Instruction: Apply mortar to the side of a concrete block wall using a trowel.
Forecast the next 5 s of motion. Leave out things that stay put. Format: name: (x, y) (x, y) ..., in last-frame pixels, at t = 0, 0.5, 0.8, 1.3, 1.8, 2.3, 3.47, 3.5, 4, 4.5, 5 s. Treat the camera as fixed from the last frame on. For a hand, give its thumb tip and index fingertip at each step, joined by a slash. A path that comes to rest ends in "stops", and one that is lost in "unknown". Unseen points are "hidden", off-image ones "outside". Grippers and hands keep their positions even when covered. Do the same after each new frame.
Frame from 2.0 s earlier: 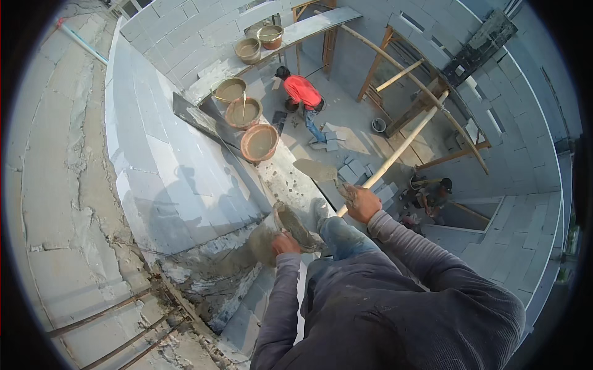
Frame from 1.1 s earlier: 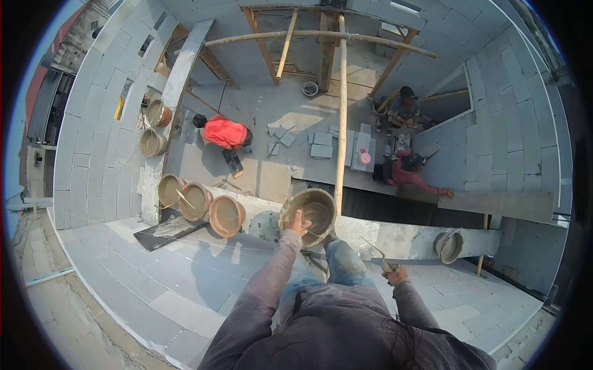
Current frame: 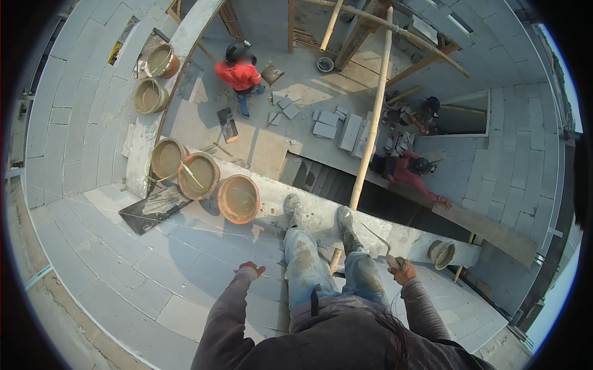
mortar-covered steel trowel: (384, 246) (387, 260) (390, 266) (387, 286) (391, 301) (401, 318) (472, 311) (475, 311) (522, 271) (531, 248) (531, 247)
orange bucket of mortar: (239, 199) (240, 197) (240, 198) (248, 197) (293, 188) (366, 191) (441, 229) (442, 230) (447, 235) (450, 258) (454, 263)
left hand: (265, 266)/(253, 266) (229, 188)/(230, 194) (219, 193)/(224, 194) (222, 193)/(230, 194) (261, 168)/(266, 173) (358, 162)/(352, 172) (448, 218)/(438, 220) (448, 218)/(438, 220) (449, 228)/(442, 230) (452, 257)/(447, 255) (453, 266)/(450, 264)
right hand: (388, 270)/(393, 263) (382, 288)/(390, 286) (381, 290)/(390, 290) (372, 302)/(374, 305) (378, 303)/(376, 306) (393, 318)/(389, 320) (469, 307)/(466, 310) (471, 307)/(469, 309) (516, 274)/(519, 275) (529, 252)/(529, 255) (528, 252)/(529, 254)

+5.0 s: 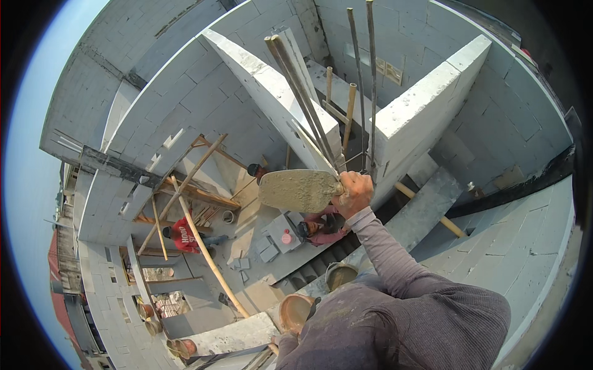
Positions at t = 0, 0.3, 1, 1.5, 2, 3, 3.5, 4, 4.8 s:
mortar-covered steel trowel: (306, 191) (316, 171) (322, 163) (319, 166) (317, 168) (317, 172) stops
left hand: (267, 327)/(280, 321) (270, 321)/(282, 315) (275, 334)/(287, 326) (274, 336)/(286, 329) stops
right hand: (337, 186)/(343, 184) (342, 179)/(345, 179) stops

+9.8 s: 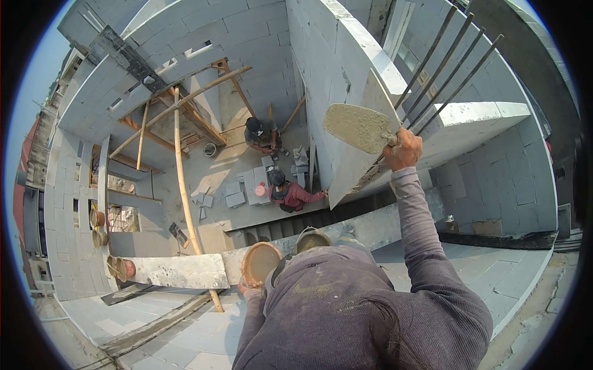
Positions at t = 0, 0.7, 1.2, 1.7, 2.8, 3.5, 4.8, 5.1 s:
mortar-covered steel trowel: (365, 130) (356, 132) (347, 136) (352, 134) (365, 133) (366, 131) (362, 135) (361, 135)

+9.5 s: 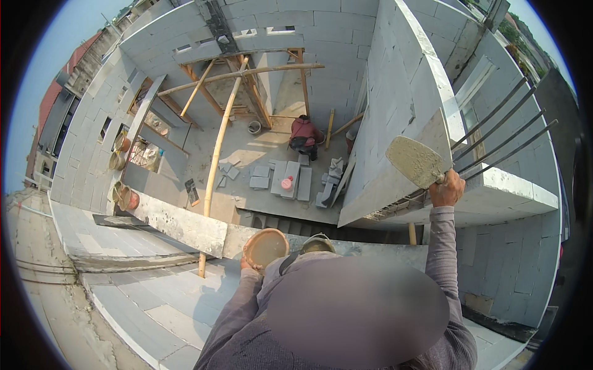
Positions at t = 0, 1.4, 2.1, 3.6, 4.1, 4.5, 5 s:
mortar-covered steel trowel: (420, 164) (406, 152) (405, 145) (398, 142) (399, 148) (402, 151) (407, 154)
orange bucket of mortar: (266, 250) hidden hidden (281, 232) (273, 240) stops
left hand: (241, 254)/(250, 255) (261, 217)/(268, 224) (274, 211)/(280, 219) (279, 210)/(283, 219) (247, 230)/(256, 237) (246, 233)/(255, 239) (245, 241)/(252, 245)
right hand: (436, 174)/(444, 177) (427, 175)/(436, 174) (424, 169)/(432, 169) (420, 169)/(425, 167) (420, 172)/(428, 172) (424, 173)/(430, 175) (425, 173)/(433, 175)

